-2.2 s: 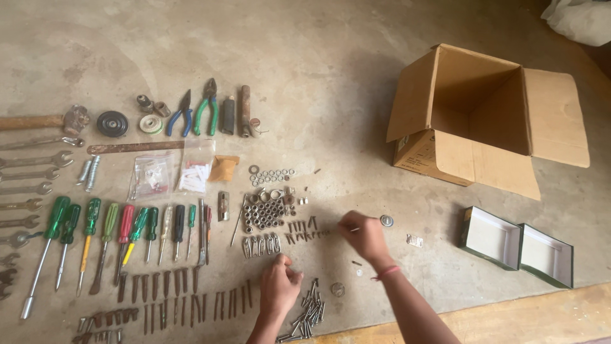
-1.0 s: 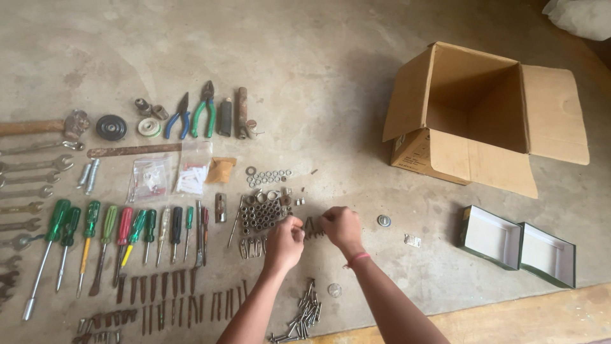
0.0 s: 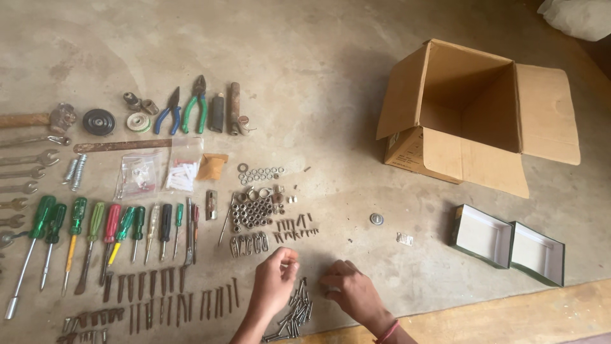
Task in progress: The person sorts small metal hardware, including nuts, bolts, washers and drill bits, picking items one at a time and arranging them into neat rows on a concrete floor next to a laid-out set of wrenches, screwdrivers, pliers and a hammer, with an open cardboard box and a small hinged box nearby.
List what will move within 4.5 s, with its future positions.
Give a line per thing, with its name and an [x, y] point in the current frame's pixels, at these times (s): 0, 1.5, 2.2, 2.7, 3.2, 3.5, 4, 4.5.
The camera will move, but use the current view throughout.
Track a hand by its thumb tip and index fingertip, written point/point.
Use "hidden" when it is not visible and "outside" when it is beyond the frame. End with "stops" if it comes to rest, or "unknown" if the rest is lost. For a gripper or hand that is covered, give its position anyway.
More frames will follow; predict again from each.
dull metal disc washer: [327, 289] [309, 197] [311, 189] [311, 189] [311, 189] [311, 189] hidden hidden
shiny round metal cap: [376, 219] [376, 219] [376, 219] [357, 214] [298, 200] [274, 201] [269, 207] [307, 204]
thin bluish metal disc: hidden hidden hidden hidden [341, 211] [322, 192] [306, 187] [307, 184]
left hand: [295, 265]/[295, 260] [285, 260]/[282, 257] [319, 250]/[315, 248] [353, 213]/[352, 209] [296, 199]/[299, 198] [272, 202]/[273, 204] [265, 213]/[267, 213] [301, 207]/[304, 208]
right hand: [329, 295]/[324, 286] [310, 198]/[318, 193] [393, 217]/[392, 206] [361, 219]/[362, 215] [346, 214]/[344, 211] [327, 196]/[326, 192] [316, 197]/[310, 191] [311, 209]/[305, 212]

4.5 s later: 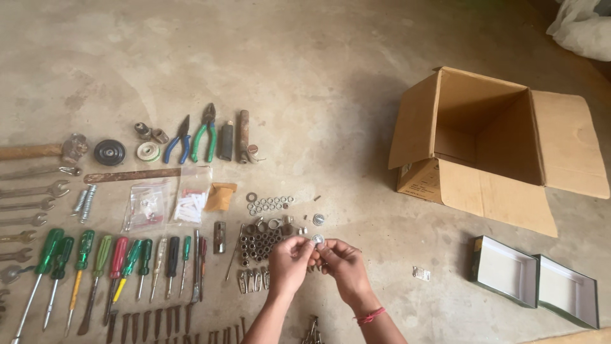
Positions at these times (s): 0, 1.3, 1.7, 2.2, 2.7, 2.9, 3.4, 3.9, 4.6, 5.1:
shiny round metal cap: [318, 241] [320, 225] stops
tiny clear plastic packet: [421, 273] [424, 271] [338, 235] [322, 234] stops
small dark screw: [364, 274] [364, 274] [364, 274] [364, 274] [364, 274] [364, 274] [364, 274] [364, 274] [333, 256] [328, 257]
left hand: [312, 245]/[315, 245] [306, 266]/[305, 264] [290, 274]/[288, 272] [276, 280]/[275, 280] [272, 291]/[271, 291] [266, 304]/[264, 304] [264, 336]/[261, 334] outside/[253, 338] [246, 330]/[241, 323] outside
right hand: [323, 247]/[316, 250] [416, 267]/[422, 262] [342, 234]/[340, 227] [326, 233]/[333, 227] [358, 261]/[357, 254] [354, 309]/[353, 299] outside/[340, 340] [367, 298]/[368, 288] [334, 257]/[332, 254] [310, 331]/[312, 318]

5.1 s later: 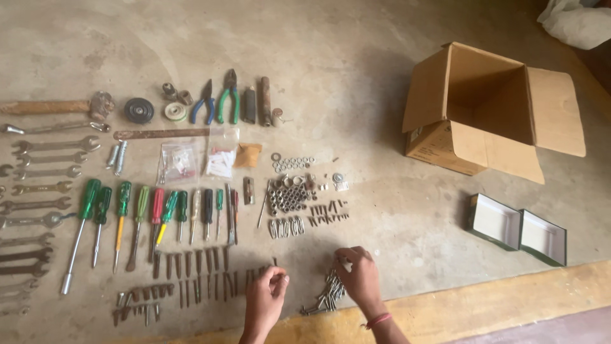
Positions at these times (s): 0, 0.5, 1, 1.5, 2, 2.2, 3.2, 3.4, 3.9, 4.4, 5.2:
pile of silver screws: [330, 291] [339, 290] [341, 305] [352, 299] [362, 294] stops
left hand: [286, 277]/[285, 275] [309, 312]/[309, 297] [324, 307]/[323, 299] [315, 293]/[318, 281] [287, 293]/[283, 279] [293, 292]/[289, 279] [277, 260]/[275, 254] [277, 257]/[275, 250] [282, 256]/[279, 246] [281, 257]/[277, 249] [309, 278]/[308, 271]
right hand: [337, 262]/[338, 252] [349, 296]/[347, 278] [330, 301]/[342, 268] [351, 296]/[357, 273] [343, 294]/[342, 288] [345, 290]/[343, 285] [293, 245]/[296, 241] [293, 243]/[294, 239] [293, 242]/[293, 238] [306, 249]/[308, 241] [330, 299]/[330, 294]

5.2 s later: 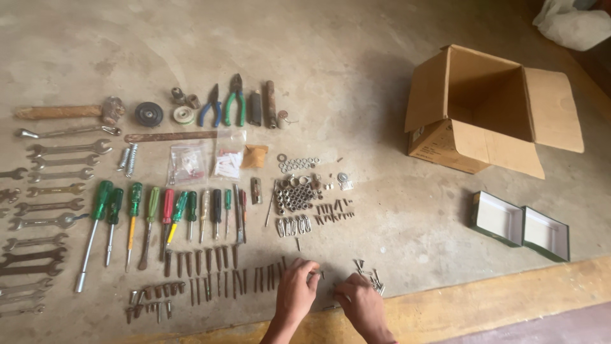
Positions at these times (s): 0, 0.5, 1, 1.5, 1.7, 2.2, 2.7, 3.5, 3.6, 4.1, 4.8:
silver screw: hidden [315, 250] [300, 242] stops
silver screw: hidden hidden hidden hidden hidden hidden hidden hidden [380, 260] [331, 253] [329, 249]
left hand: [316, 275]/[315, 269] [290, 253]/[289, 246] [291, 251]/[288, 243] [291, 249]/[287, 242] [290, 251]/[287, 246] [306, 262]/[306, 256] [331, 281]/[336, 277] [348, 295]/[348, 295] [355, 291]/[355, 291] [296, 247]/[293, 244] [291, 244]/[288, 241]
right hand: [337, 295]/[337, 291] [316, 252]/[317, 248] [304, 242]/[307, 238] [305, 242]/[307, 238] [308, 244]/[308, 238] [347, 264]/[343, 254] [362, 293]/[361, 287] [381, 269]/[387, 251] [379, 266]/[380, 252] [330, 255]/[333, 252] [327, 254]/[330, 250]

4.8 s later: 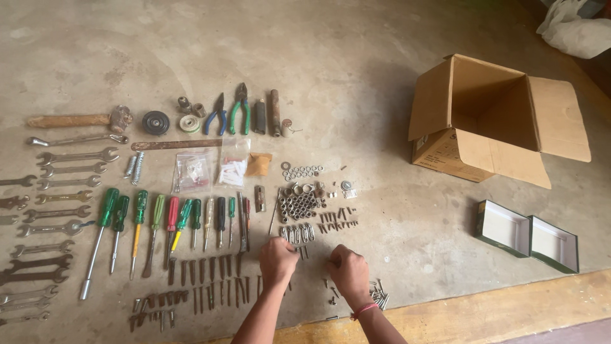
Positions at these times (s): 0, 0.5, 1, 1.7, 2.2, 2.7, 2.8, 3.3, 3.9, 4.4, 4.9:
pile of silver screws: [376, 295] [376, 295] [376, 295] [376, 295] [376, 295] [376, 295] [376, 295] [377, 298] [357, 284] [364, 275] [370, 266]
silver screw: [332, 258] [317, 247] [310, 249] stops
left hand: [294, 253]/[291, 250] [290, 255]/[286, 247] [287, 253]/[285, 246] [294, 252]/[286, 248] [316, 260]/[310, 261] [361, 268]/[352, 276] [364, 269]/[355, 274] [355, 267]/[352, 269] [372, 307]/[341, 260] [381, 299]/[353, 246] [382, 317]/[356, 263]
right hand: [330, 263]/[333, 259] [319, 250]/[322, 242] [311, 250]/[317, 241] [327, 243]/[326, 244] [384, 272]/[386, 262] [386, 282]/[387, 277] [387, 282]/[387, 277] [384, 309]/[385, 283] [344, 289]/[355, 251] [364, 277]/[377, 237] [376, 302]/[382, 262]

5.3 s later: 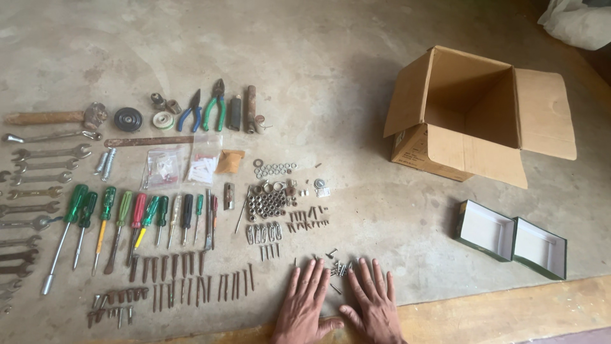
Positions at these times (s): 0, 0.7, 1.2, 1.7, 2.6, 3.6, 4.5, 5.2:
pile of silver screws: [337, 270] [316, 288] stops
silver screw: hidden hidden hidden hidden [307, 269] [282, 256] stops
left hand: [343, 323]/[321, 267] [336, 315]/[323, 273] [318, 294]/[306, 267] [315, 262]/[312, 267] [305, 267]/[306, 270] [279, 285]/[273, 286] [279, 282]/[274, 284] [317, 276]/[323, 271]
right hand: [339, 309]/[352, 268] [360, 277]/[362, 263] [345, 285]/[345, 253] [345, 268]/[342, 257] [313, 274]/[311, 268] [283, 259]/[288, 254] [308, 263]/[307, 254] [360, 284]/[356, 272]

